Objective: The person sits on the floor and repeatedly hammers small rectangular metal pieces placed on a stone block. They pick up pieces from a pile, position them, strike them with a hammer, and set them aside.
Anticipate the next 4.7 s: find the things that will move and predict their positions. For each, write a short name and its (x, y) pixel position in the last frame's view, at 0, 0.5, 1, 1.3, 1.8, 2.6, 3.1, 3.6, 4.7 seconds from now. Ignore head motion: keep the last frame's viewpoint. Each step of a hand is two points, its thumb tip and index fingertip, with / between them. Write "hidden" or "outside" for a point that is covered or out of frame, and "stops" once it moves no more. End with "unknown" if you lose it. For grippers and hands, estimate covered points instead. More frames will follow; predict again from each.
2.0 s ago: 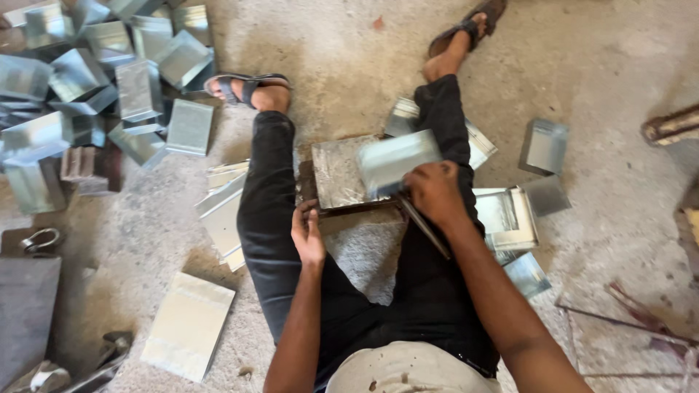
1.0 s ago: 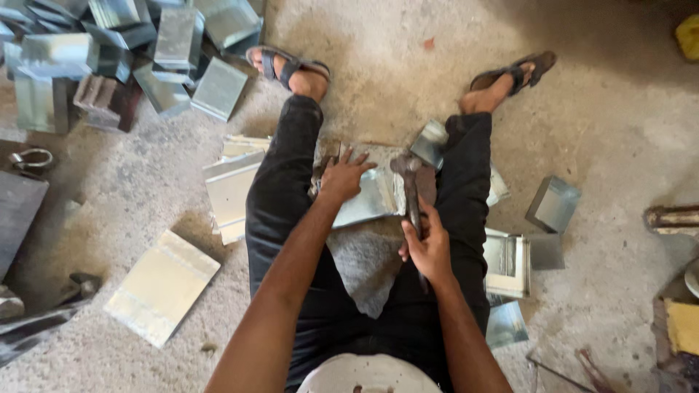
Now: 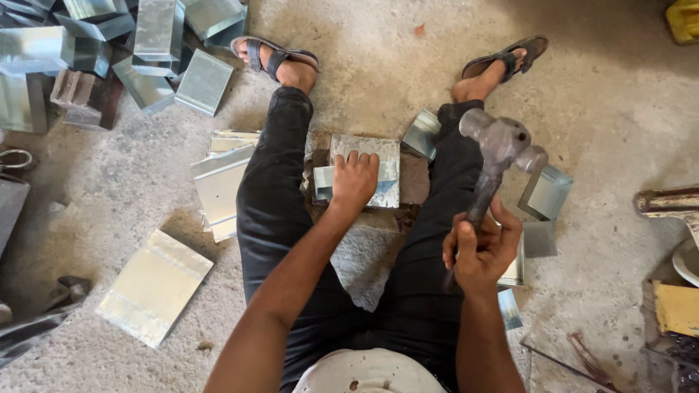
ball-peen hammer: (486, 188) (482, 198) (376, 199) (455, 148) (423, 165) (391, 192) (380, 198) (410, 204) (416, 220)
shallow sheet-metal box: (355, 184) (390, 170) (391, 162) (391, 162) (393, 164) (394, 162) (390, 157) (388, 160) (330, 175)
left hand: (371, 167)/(370, 167) (363, 178)/(361, 158) (365, 177)/(360, 160) (366, 177)/(360, 159) (367, 177)/(361, 159) (370, 177)/(362, 159) (367, 176)/(358, 156) (361, 173)/(352, 152) (356, 172)/(368, 162)
right hand: (466, 224)/(492, 199) (469, 246)/(491, 220) (383, 211)/(385, 177) (439, 211)/(455, 178) (421, 218)/(440, 190) (388, 214)/(394, 194) (379, 218)/(383, 195) (407, 222)/(413, 202) (409, 233)/(424, 211)

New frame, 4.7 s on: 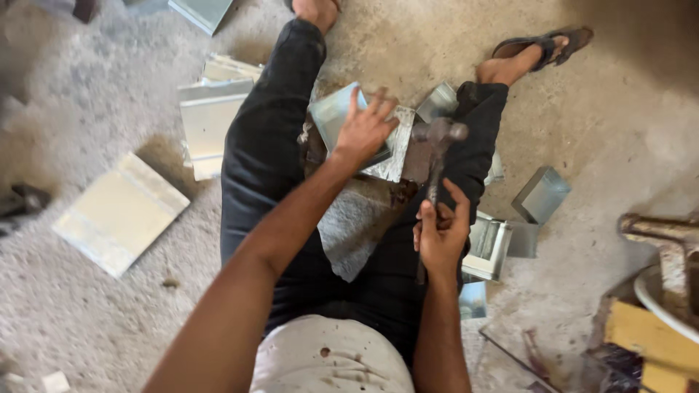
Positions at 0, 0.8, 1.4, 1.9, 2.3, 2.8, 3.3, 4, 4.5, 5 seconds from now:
ball-peen hammer: (433, 188) (422, 187) (428, 196) (428, 179) (416, 182) (431, 197) (438, 201) (450, 186) (450, 206) (411, 175)
shallow sheet-metal box: (347, 122) (377, 126) (385, 109) (379, 103) (358, 124) (355, 134) (364, 136) (367, 132) (411, 117) (407, 120)
left hand: (376, 124)/(391, 116) (359, 122)/(342, 101) (383, 152)/(395, 123) (387, 137)/(379, 127) (393, 139)/(370, 141) (403, 113)/(373, 122) (409, 115)/(376, 124) (410, 111)/(378, 121) (377, 112)/(377, 111) (372, 113)/(372, 129)
right hand: (424, 200)/(444, 180) (411, 210)/(430, 186) (416, 210)/(436, 195) (413, 193)/(435, 177) (403, 191)/(429, 174) (414, 209)/(439, 195) (419, 214)/(447, 196) (431, 205)/(457, 183) (428, 233)/(458, 205) (407, 204)/(417, 175)

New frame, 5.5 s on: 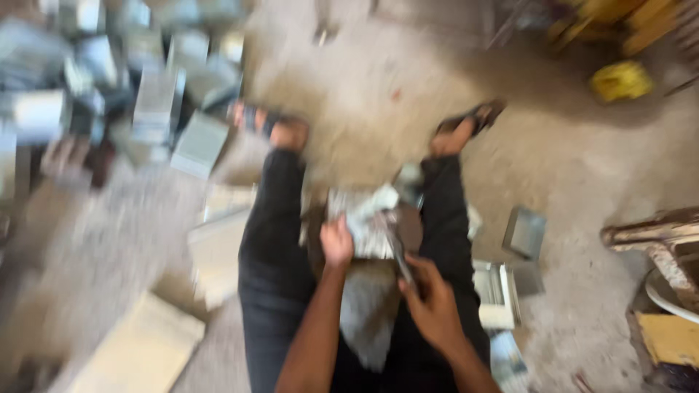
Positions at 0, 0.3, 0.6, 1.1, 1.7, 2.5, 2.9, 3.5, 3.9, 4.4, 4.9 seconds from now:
ball-peen hammer: (400, 260) (412, 279) (402, 280) (389, 255) (390, 264) (384, 271) (386, 270) (409, 265) (488, 260) (423, 249) (433, 263)
shallow sheet-metal box: (369, 211) (326, 232) (345, 246) (339, 250) (331, 239) (330, 220) (330, 220) (340, 242) (342, 238) (340, 239) (373, 221)
left hand: (344, 219)/(346, 226) (358, 238)/(353, 233) (337, 233)/(318, 208) (319, 252)/(311, 223) (315, 246)/(299, 216) (329, 241)/(347, 217) (350, 234)/(354, 215) (355, 230)/(361, 220) (356, 222)/(356, 222) (355, 224)/(355, 223) (349, 238)/(344, 217)
right hand: (402, 282)/(407, 257) (402, 288)/(412, 263) (396, 291)/(405, 267) (384, 268)/(388, 245) (386, 279)/(394, 256) (380, 279)/(389, 256) (380, 282)/(379, 263) (406, 267)/(405, 250) (480, 274)/(469, 254) (420, 258)/(426, 230) (429, 281)/(446, 240)

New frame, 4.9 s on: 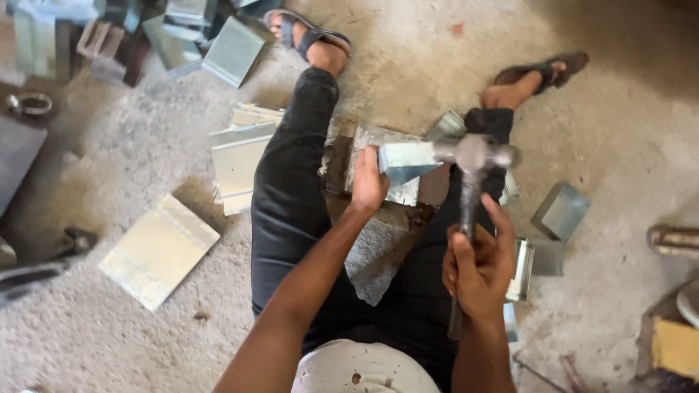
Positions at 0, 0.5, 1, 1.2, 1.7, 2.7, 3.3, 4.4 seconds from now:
ball-peen hammer: (467, 218) (386, 204) (443, 203) (477, 193) (445, 182) (502, 222) (458, 241) (435, 234)
shallow sheet-metal box: (410, 160) (413, 159) (382, 163) (368, 163) (371, 164) (365, 154) (417, 152) (367, 137)
left hand: (380, 174)/(379, 150) (383, 178)/(381, 152) (393, 160)/(398, 149) (392, 148)/(393, 143) (392, 148)/(393, 146) (414, 137)/(387, 145) (380, 151)/(385, 148) (397, 157)/(389, 153)
right hand: (458, 235)/(489, 197) (399, 210)/(410, 175) (451, 220)/(473, 191) (473, 217)/(502, 193) (437, 182)/(448, 160) (470, 238)/(514, 231) (456, 267)/(480, 241) (432, 236)/(445, 221)

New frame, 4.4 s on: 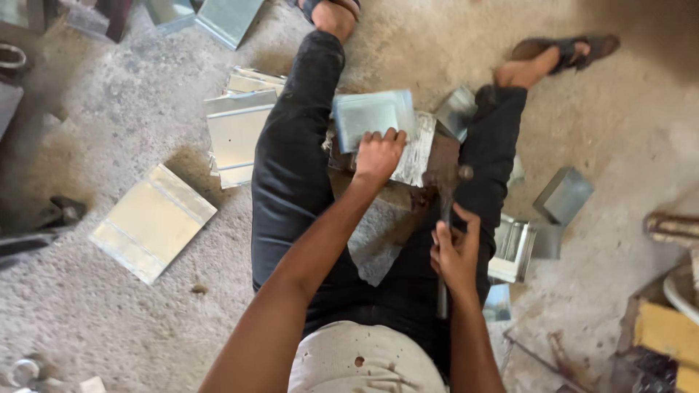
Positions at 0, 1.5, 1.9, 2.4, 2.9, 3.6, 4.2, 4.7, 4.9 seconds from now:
ball-peen hammer: (446, 224) (460, 212) (456, 219) (456, 219) (456, 219) (456, 219) (456, 219) (456, 219) (446, 203)
shallow sheet-metal box: (516, 171) (516, 171) (516, 171) (498, 176) (513, 176) (643, 260) (588, 284) (429, 181) (369, 171)
nested sheet-metal boxes: hidden hidden hidden hidden hidden (562, 236) (529, 241) stops
left hand: (404, 142)/(396, 138) (286, 128)/(264, 108) (316, 156)/(308, 137) (317, 160)/(320, 154) (326, 164)/(328, 159) (329, 162)/(331, 157) (330, 165)/(332, 161) (377, 184)/(358, 151) (347, 157)/(344, 131)
right hand: (438, 225)/(451, 210) (443, 220)/(443, 213) (490, 214)/(502, 205) (466, 188)/(464, 188) (481, 203)/(481, 201) (580, 278)/(574, 283) (552, 298)/(555, 301) (415, 247)/(426, 227) (422, 209)/(449, 184)

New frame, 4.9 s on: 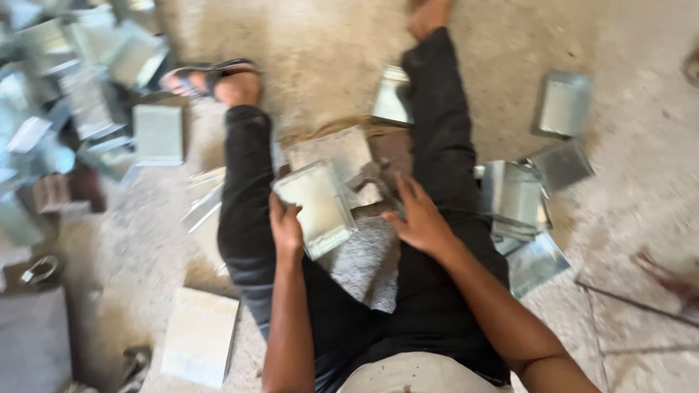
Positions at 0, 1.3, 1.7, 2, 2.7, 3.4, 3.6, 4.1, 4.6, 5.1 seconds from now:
ball-peen hammer: (393, 202) (393, 191) (394, 176) (318, 193) (381, 162) (386, 158) (385, 168) (363, 171) (330, 183) (401, 191)
shallow sheet-metal box: (317, 207) (306, 153) (332, 156) (329, 155) (313, 179) (317, 183) (319, 183) (337, 149) (341, 151) (330, 165)
left hand: (297, 203)/(283, 182) (320, 169)/(298, 150) (339, 167)/(324, 153) (346, 169)/(325, 155) (339, 154)/(334, 144) (336, 148)/(335, 149) (337, 147)/(337, 147) (338, 159)/(321, 144) (344, 158)/(327, 144) (320, 152)/(303, 127)
right hand: (379, 217)/(392, 180) (390, 210)/(401, 165) (389, 210)/(408, 156) (328, 203)/(312, 170) (387, 192)/(395, 143) (382, 165)/(384, 132) (378, 167)/(378, 135) (374, 209)/(376, 158) (345, 193)/(333, 159) (395, 193)/(400, 167)

